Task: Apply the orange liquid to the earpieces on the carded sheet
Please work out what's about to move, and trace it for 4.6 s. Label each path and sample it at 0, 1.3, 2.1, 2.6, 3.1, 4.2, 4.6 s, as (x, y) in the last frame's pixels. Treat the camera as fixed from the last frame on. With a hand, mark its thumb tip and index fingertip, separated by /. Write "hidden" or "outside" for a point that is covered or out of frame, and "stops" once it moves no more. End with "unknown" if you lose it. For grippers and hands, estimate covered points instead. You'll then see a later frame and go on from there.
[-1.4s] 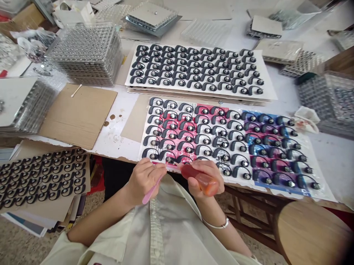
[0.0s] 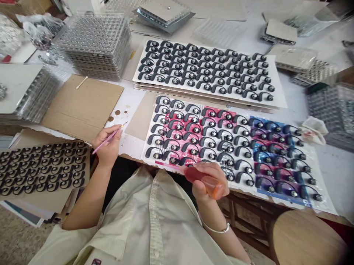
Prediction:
squeeze bottle of orange liquid: (204, 182) (208, 186) (199, 183) (199, 183) (217, 183) (201, 152) (199, 151)
thin pink applicator tool: (108, 139) (109, 140) (109, 140) (109, 140) (112, 148) (165, 180) (165, 180)
left hand: (120, 130)/(118, 127) (122, 131)/(120, 127) (122, 130)/(120, 128) (121, 131)/(120, 128) (125, 135)/(124, 132) (171, 160)/(175, 158) (171, 160)/(175, 159)
right hand: (193, 180)/(198, 169) (201, 188)/(202, 172) (185, 183)/(192, 171) (185, 185)/(193, 170) (211, 190)/(210, 168) (189, 149)/(193, 144) (187, 147)/(192, 144)

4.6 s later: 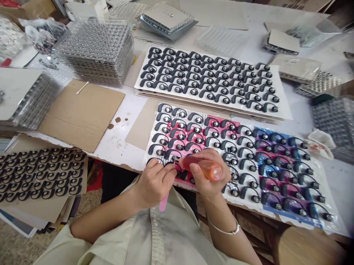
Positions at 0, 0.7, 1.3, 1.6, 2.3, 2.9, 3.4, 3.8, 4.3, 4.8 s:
squeeze bottle of orange liquid: (202, 167) (203, 168) (204, 169) (206, 169) (209, 169) (209, 171) stops
thin pink applicator tool: (165, 195) (167, 196) (166, 196) (166, 197) (166, 197) (166, 196) (165, 196) (165, 195) (134, 169) (118, 150)
left hand: (172, 173)/(176, 172) (173, 174)/(176, 172) (173, 174)/(177, 173) (173, 174)/(177, 172) (173, 173)/(177, 172) (173, 173)/(177, 173) (173, 172)/(177, 172) (172, 172)/(177, 172) (149, 153)/(150, 153) (131, 140)/(128, 137)
right hand: (189, 162)/(195, 158) (190, 163)/(195, 159) (191, 162)/(197, 157) (192, 162)/(198, 158) (196, 162)/(201, 160) (195, 163)/(200, 160) (196, 164)/(200, 161) stops

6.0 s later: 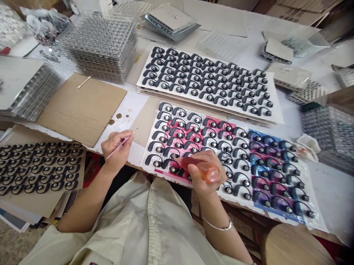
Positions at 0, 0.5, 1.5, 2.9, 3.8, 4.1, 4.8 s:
squeeze bottle of orange liquid: (200, 170) (274, 163) (217, 141) (205, 143) (208, 143) stops
thin pink applicator tool: (121, 145) (124, 144) (162, 164) stops
left hand: (133, 137)/(131, 134) (139, 136)/(138, 132) (178, 153)/(177, 153) (177, 154)/(173, 155) (177, 154)/(173, 156) (177, 153)/(174, 155) (177, 153)/(176, 154)
right hand: (188, 164)/(193, 159) (291, 161)/(268, 145) (206, 137)/(208, 135) (191, 141)/(196, 138) (194, 141)/(199, 136) stops

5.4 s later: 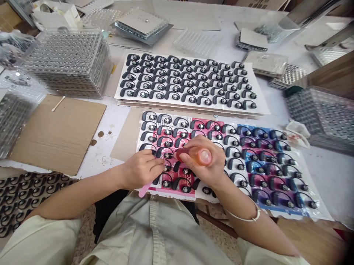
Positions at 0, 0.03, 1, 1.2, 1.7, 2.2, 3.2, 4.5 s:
squeeze bottle of orange liquid: (195, 155) (195, 155) (196, 156) (196, 155) (194, 156) (192, 157) (190, 158) outside
thin pink applicator tool: (148, 183) (148, 183) (135, 156) (136, 154) (136, 154) (136, 154) (137, 154) (151, 148)
left hand: (164, 167)/(165, 168) (164, 167)/(165, 168) (153, 146)/(154, 144) (152, 145)/(153, 144) (152, 145)/(154, 143) (152, 146)/(153, 144) (152, 146)/(153, 143) (162, 145)/(166, 144)
right hand: (179, 153)/(186, 150) (180, 154)/(186, 150) (181, 154)/(187, 153) (181, 154)/(187, 152) (180, 155)/(185, 152) (178, 157)/(183, 152) (177, 159)/(181, 152) outside/(325, 107)

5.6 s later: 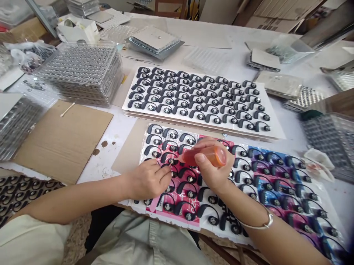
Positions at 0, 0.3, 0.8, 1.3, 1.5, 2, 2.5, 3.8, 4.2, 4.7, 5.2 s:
squeeze bottle of orange liquid: (204, 156) (199, 159) (195, 160) (194, 167) (195, 166) (195, 165) (197, 166) (200, 166) stops
right hand: (195, 154)/(195, 150) (187, 156)/(191, 153) (181, 158)/(187, 154) (179, 165)/(185, 158) (181, 164)/(186, 158) (180, 163)/(186, 157) (181, 164)/(187, 157) (184, 163)/(191, 159) stops

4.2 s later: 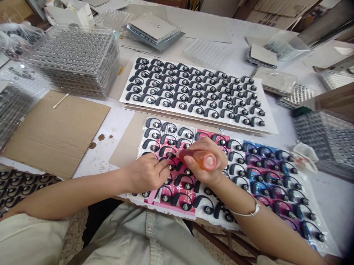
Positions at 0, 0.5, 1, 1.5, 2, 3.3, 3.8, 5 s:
squeeze bottle of orange liquid: (199, 158) (199, 160) (199, 160) (199, 160) (198, 160) (199, 159) (263, 112) (196, 134)
thin pink applicator tool: (155, 189) (155, 189) (154, 188) (152, 183) (152, 178) (148, 155) (149, 143) (159, 173)
left hand: (169, 172)/(167, 169) (168, 170)/(166, 169) (167, 168)/(165, 169) (166, 167)/(164, 168) (164, 165)/(165, 166) (158, 151)/(163, 150) (166, 145)/(166, 143) (170, 155)/(169, 154)
right hand: (183, 156)/(189, 151) (183, 157)/(189, 152) (183, 158)/(189, 152) (184, 158)/(188, 153) (183, 159)/(188, 153) (188, 157)/(190, 152) (300, 89)/(262, 112) (183, 133)/(187, 129)

